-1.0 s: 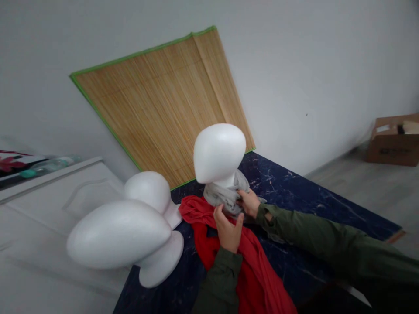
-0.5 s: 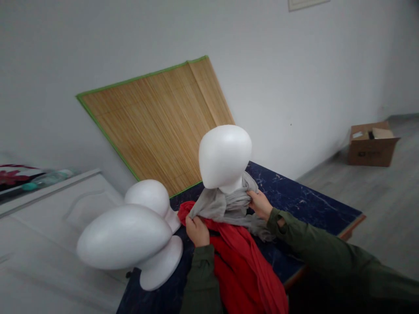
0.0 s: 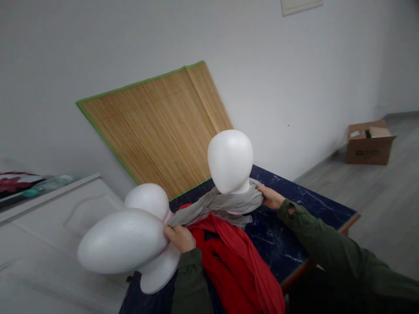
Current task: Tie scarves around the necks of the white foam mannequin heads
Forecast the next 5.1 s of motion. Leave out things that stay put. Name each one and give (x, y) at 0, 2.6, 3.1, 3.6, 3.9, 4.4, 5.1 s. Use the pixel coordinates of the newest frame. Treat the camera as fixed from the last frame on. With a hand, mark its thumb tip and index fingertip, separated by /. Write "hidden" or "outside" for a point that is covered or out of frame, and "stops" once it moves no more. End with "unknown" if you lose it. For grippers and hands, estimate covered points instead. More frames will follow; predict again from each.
white foam mannequin head: (231, 164) hidden hidden (127, 260) stops
gray scarf: (221, 204) (244, 249) (243, 245) (235, 244) (234, 241) (229, 229) (229, 229)
right hand: (254, 190)/(252, 189) (241, 233)/(240, 230) (238, 228)/(241, 229) (224, 271)/(226, 263) (227, 247)/(221, 252) (230, 236)/(225, 237) (230, 236)/(227, 238)

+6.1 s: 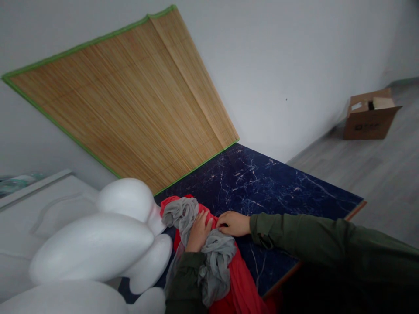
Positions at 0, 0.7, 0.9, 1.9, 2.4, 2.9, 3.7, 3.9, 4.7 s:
white foam mannequin head: (69, 299) (69, 299) (69, 299) (69, 299) (168, 207) (207, 171) (222, 172) stops
right hand: (220, 230)/(216, 232) (220, 230)/(216, 232) (220, 230)/(216, 232) (220, 230)/(215, 232) (214, 221)/(210, 214) (234, 201)/(233, 160) (231, 201)/(238, 167) unknown

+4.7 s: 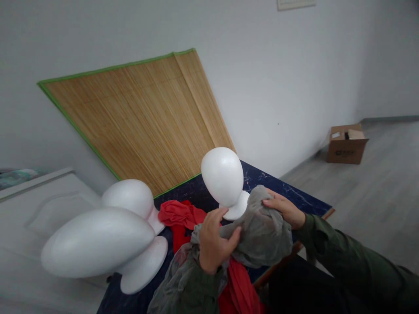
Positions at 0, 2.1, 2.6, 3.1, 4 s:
gray scarf: (249, 237) (205, 182) (199, 128) (221, 201) (243, 217)
right hand: (262, 202)/(253, 196) (301, 174)/(302, 170) (243, 130)/(244, 127) (254, 184)/(256, 185) (250, 217)/(251, 219)

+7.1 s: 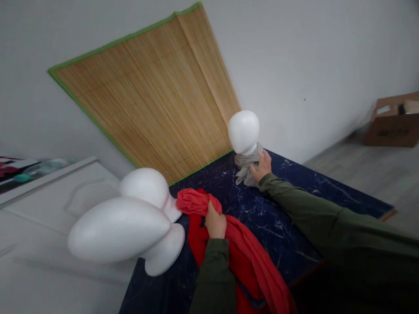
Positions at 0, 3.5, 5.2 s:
white foam mannequin head: (244, 134) (336, 86) (336, 86)
gray scarf: (247, 167) (290, 157) hidden
coral pink scarf: (242, 242) outside (203, 161)
left hand: (220, 213)/(211, 199) (222, 272)/(224, 266) (141, 175)/(148, 163)
right hand: (249, 166)/(249, 160) (415, 280)/(374, 282) (261, 122)/(257, 125)

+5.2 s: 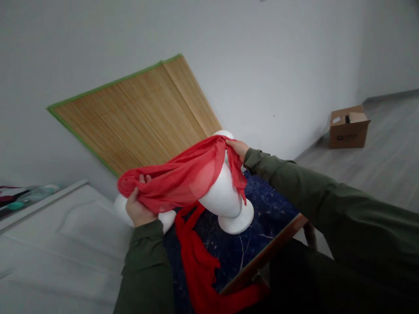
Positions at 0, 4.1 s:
coral pink scarf: (183, 174) (236, 226)
left hand: (137, 189)/(142, 180) (233, 224)/(236, 227)
right hand: (225, 143)/(223, 145) (243, 226)/(245, 224)

